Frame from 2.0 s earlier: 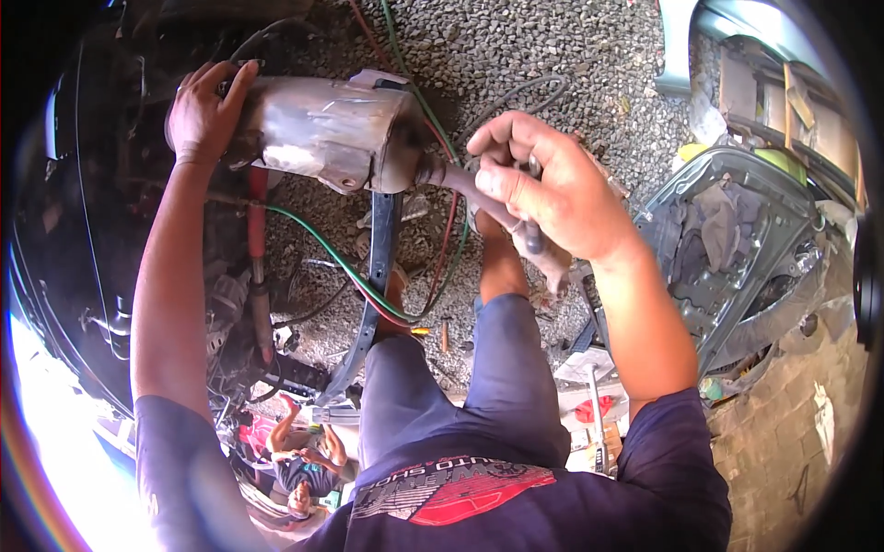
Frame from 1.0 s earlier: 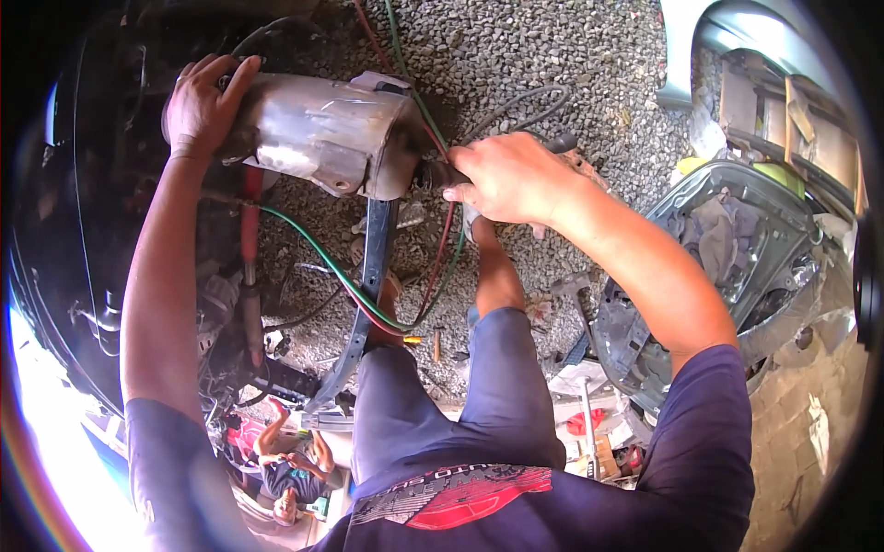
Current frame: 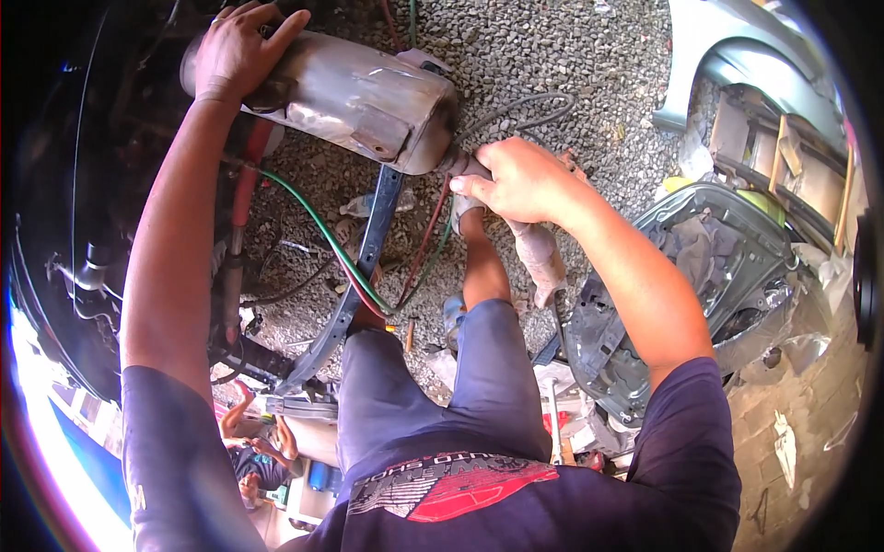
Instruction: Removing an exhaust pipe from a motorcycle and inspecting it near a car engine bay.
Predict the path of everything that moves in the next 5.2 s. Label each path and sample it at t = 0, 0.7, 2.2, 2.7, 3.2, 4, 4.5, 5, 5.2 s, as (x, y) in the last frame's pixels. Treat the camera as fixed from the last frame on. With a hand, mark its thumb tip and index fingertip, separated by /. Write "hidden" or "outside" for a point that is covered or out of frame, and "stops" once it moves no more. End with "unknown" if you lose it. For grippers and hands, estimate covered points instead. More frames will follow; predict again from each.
exhaust muffler with pipe: (376, 110) (371, 110) (397, 99) (415, 105) (408, 107) (408, 116) (411, 108) (406, 117) (405, 112)
dark metal socket tool: hidden hidden hidden (555, 210) (590, 208) (451, 264) (456, 191) (473, 206) (561, 209)
left hand: (302, 20)/(274, 13) (303, 18)/(274, 19) (560, 284)/(545, 257) (566, 279)/(553, 258) (555, 286)/(543, 265) (550, 288)/(538, 270) (554, 293)/(544, 271) (546, 297)/(536, 277) (550, 296)/(539, 278)
right hand: (461, 187)/(494, 182) (454, 189)/(493, 186) (461, 180)/(492, 183) (461, 175)/(494, 173) (598, 170)/(585, 149) (507, 244)/(468, 237) (511, 172)/(466, 170) (516, 204)/(488, 191) (562, 241)/(568, 227)

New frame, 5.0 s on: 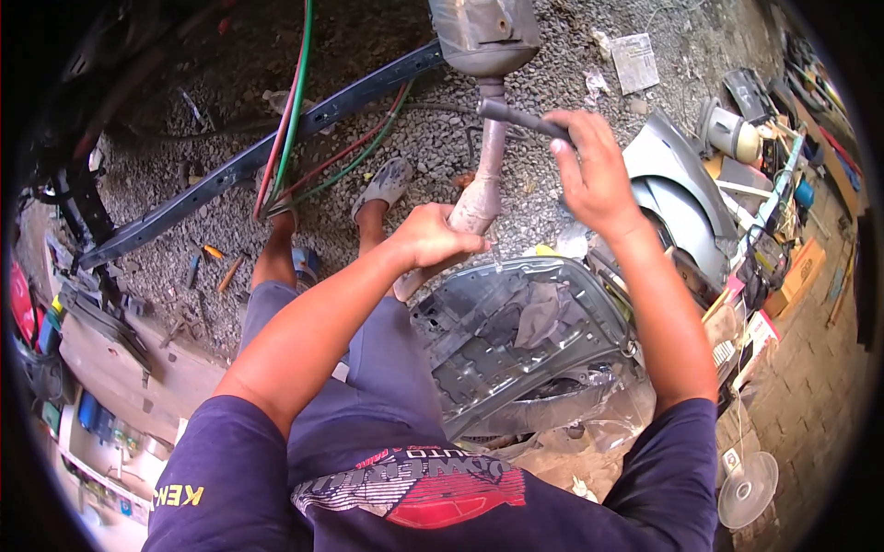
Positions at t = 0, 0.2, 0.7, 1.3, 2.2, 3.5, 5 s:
exhaust muffler with pipe: (486, 37) (491, 34) (483, 4) outside stops
dark metal socket tool: (525, 120) (549, 180) (457, 274) (440, 274) (443, 272) (454, 276) (452, 285)
left hand: (486, 250)/(465, 235) (489, 250)/(468, 237) (472, 247)/(453, 237) (469, 247)/(450, 226) (310, 236)/(331, 210) (156, 275)/(166, 251) (154, 278)/(162, 256)
right hand: (561, 141)/(554, 117) (537, 204)/(541, 197) (445, 275)/(433, 263) (425, 278)/(414, 268) (426, 275)/(416, 277) (436, 276)/(428, 271) (437, 287)/(439, 266)

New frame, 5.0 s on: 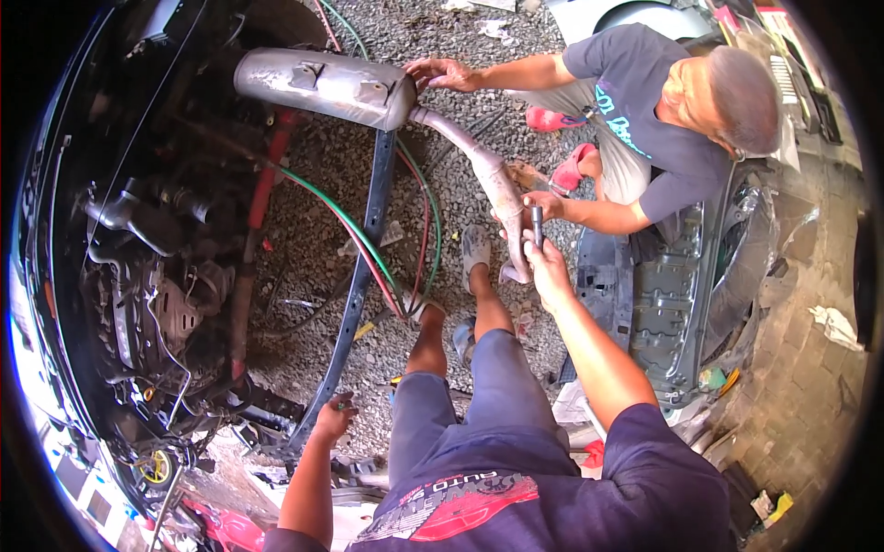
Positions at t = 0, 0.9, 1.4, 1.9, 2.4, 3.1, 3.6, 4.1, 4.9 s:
dark metal socket tool: (537, 232) (537, 235) (531, 237) (532, 240) (533, 241) (468, 284) (352, 414) (140, 400) hidden
small green lighter: hidden (342, 392) (292, 191) (336, 247) (374, 291) (329, 335) hidden hidden hidden
left hand: (355, 410)/(353, 394) (351, 396)/(354, 381) (316, 181)/(313, 165) (387, 197)/(385, 187) (392, 283)/(389, 278) (337, 321)/(336, 322) (339, 411)/(353, 392) (142, 398)/(143, 397) (116, 348)/(111, 344)
right hand: (528, 241)/(520, 231) (529, 246)/(525, 235) (523, 250)/(520, 235) (526, 252)/(523, 242) (528, 252)/(524, 241) (480, 302)/(474, 281) (390, 424)/(347, 400) (387, 349)/(360, 312) (336, 342)/(327, 301)

